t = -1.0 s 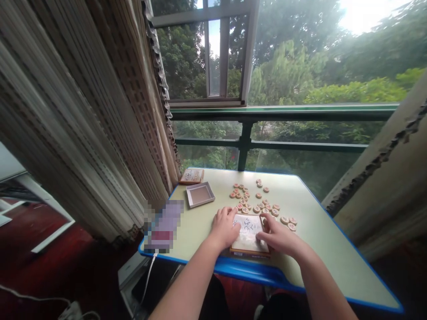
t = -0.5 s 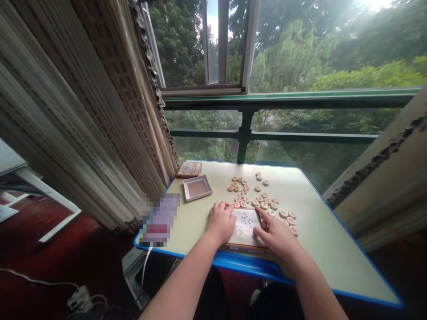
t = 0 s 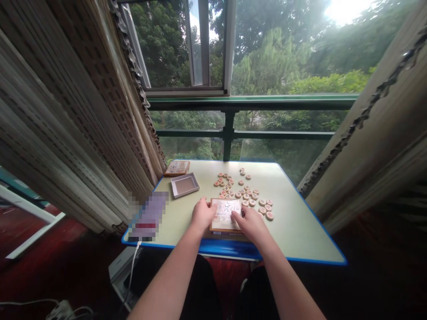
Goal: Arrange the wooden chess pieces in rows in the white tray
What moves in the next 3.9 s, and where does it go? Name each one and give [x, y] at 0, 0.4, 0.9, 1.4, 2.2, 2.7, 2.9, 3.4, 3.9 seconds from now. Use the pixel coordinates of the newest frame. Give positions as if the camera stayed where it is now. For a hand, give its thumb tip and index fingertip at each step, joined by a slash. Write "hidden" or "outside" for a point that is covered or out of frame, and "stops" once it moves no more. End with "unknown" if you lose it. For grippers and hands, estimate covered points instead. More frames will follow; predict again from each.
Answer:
printed chess box: [225, 215] [229, 212] [270, 185] [271, 174] [270, 175] [275, 169] stops
left hand: [218, 204]/[213, 200] [220, 200]/[221, 196] [262, 185]/[262, 184] [267, 173]/[263, 173] [272, 182]/[264, 179] [276, 176]/[268, 173] [275, 176]/[267, 171] [266, 166]/[258, 163] [204, 188]/[196, 179]
right hand: [233, 211]/[235, 212] [237, 209]/[235, 205] [279, 181]/[276, 182] [283, 181]/[280, 178] [284, 181]/[281, 177] [287, 184]/[284, 181] [286, 184]/[283, 181] [284, 183]/[280, 182] [260, 190]/[257, 188]

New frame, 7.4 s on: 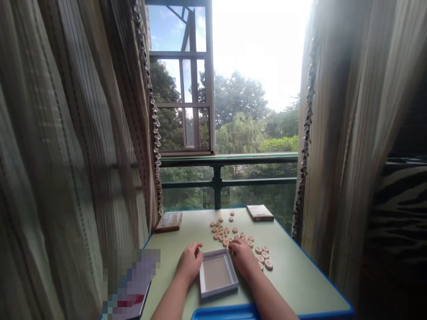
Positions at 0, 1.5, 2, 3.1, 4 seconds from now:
round wooden chess piece: hidden hidden hidden [217, 247] [213, 259]
left hand: [199, 250]/[203, 246] [197, 247]/[200, 243] [197, 247]/[200, 244] [201, 229]/[205, 230] [209, 244]/[209, 243]
right hand: [234, 247]/[227, 249] [227, 248]/[228, 248] [229, 243]/[230, 242] [217, 249]/[211, 251] [214, 252]/[213, 256]

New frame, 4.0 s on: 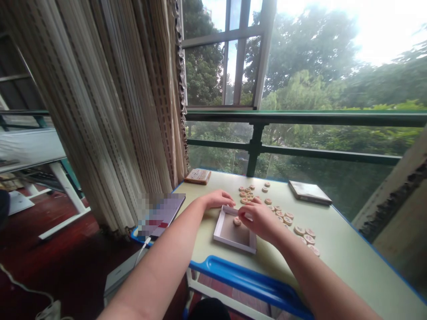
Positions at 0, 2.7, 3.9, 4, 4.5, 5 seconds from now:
round wooden chess piece: [314, 251] [314, 251] [307, 258] [303, 250] hidden hidden
left hand: [235, 207]/[235, 207] [237, 189]/[239, 191] [247, 198]/[248, 202] [247, 198]/[249, 203] [240, 223]/[250, 207] [244, 223]/[249, 206]
right hand: [240, 216]/[238, 220] [265, 220]/[267, 202] [304, 259]/[296, 248] [299, 249]/[295, 243] [289, 253]/[283, 235] [280, 248]/[279, 234]

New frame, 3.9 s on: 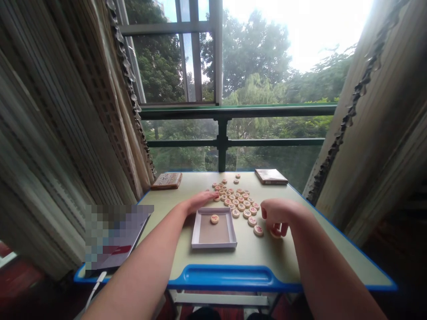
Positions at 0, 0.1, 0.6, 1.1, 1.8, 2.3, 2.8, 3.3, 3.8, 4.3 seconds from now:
white cardboard tray: [214, 228] [214, 228] [214, 228] [214, 228] [214, 235] [215, 227] [215, 227] [217, 244] stops
round wooden chess piece: [215, 220] [215, 220] [215, 221] [218, 220] [224, 215] [220, 195] hidden hidden hidden hidden
round wooden chess piece: [258, 230] [258, 230] [258, 230] [253, 228] [253, 223] [251, 220] [244, 221] stops
left hand: [220, 192]/[222, 196] [220, 192]/[222, 197] [216, 218]/[224, 200] [220, 218]/[223, 199] [226, 216]/[226, 214] [221, 193]/[220, 194] [214, 196]/[214, 193] [224, 206]/[219, 212] [217, 205]/[224, 207] [217, 200]/[220, 199]
right hand: [273, 235]/[266, 227] [269, 228]/[265, 223] [261, 234]/[255, 219] [254, 232]/[252, 218] [256, 230]/[255, 224] [258, 229]/[255, 224] [246, 224]/[249, 214] [242, 214]/[241, 212] [235, 211]/[230, 211] [230, 206]/[224, 209]

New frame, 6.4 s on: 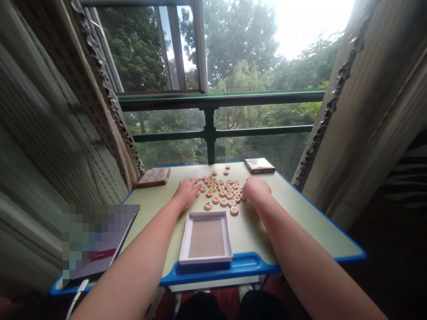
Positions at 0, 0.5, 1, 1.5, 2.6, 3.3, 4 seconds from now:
left hand: [199, 184]/[201, 182] [199, 184]/[199, 184] [197, 186]/[198, 187] [199, 187]/[203, 191] [204, 181]/[204, 184] [202, 183]/[204, 186] [209, 194]/[207, 189]
right hand: [244, 192]/[245, 187] [238, 183]/[236, 184] [234, 185]/[231, 184] [231, 184]/[231, 187] [227, 182]/[225, 182] [221, 188]/[219, 188] [231, 190]/[223, 192]

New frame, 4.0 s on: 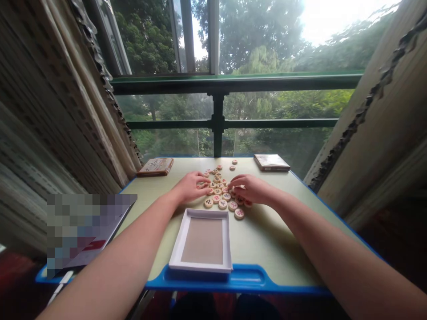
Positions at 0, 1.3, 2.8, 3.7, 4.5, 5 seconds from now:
left hand: [212, 190]/[211, 184] [209, 189]/[211, 191] [208, 188]/[210, 190] [198, 178]/[203, 173] [195, 178]/[203, 178] [194, 178]/[202, 176]
right hand: [237, 188]/[228, 190] [245, 194]/[237, 194] [240, 185]/[243, 185] [242, 189]/[239, 190] [227, 165]/[224, 165] [216, 171]/[210, 172]

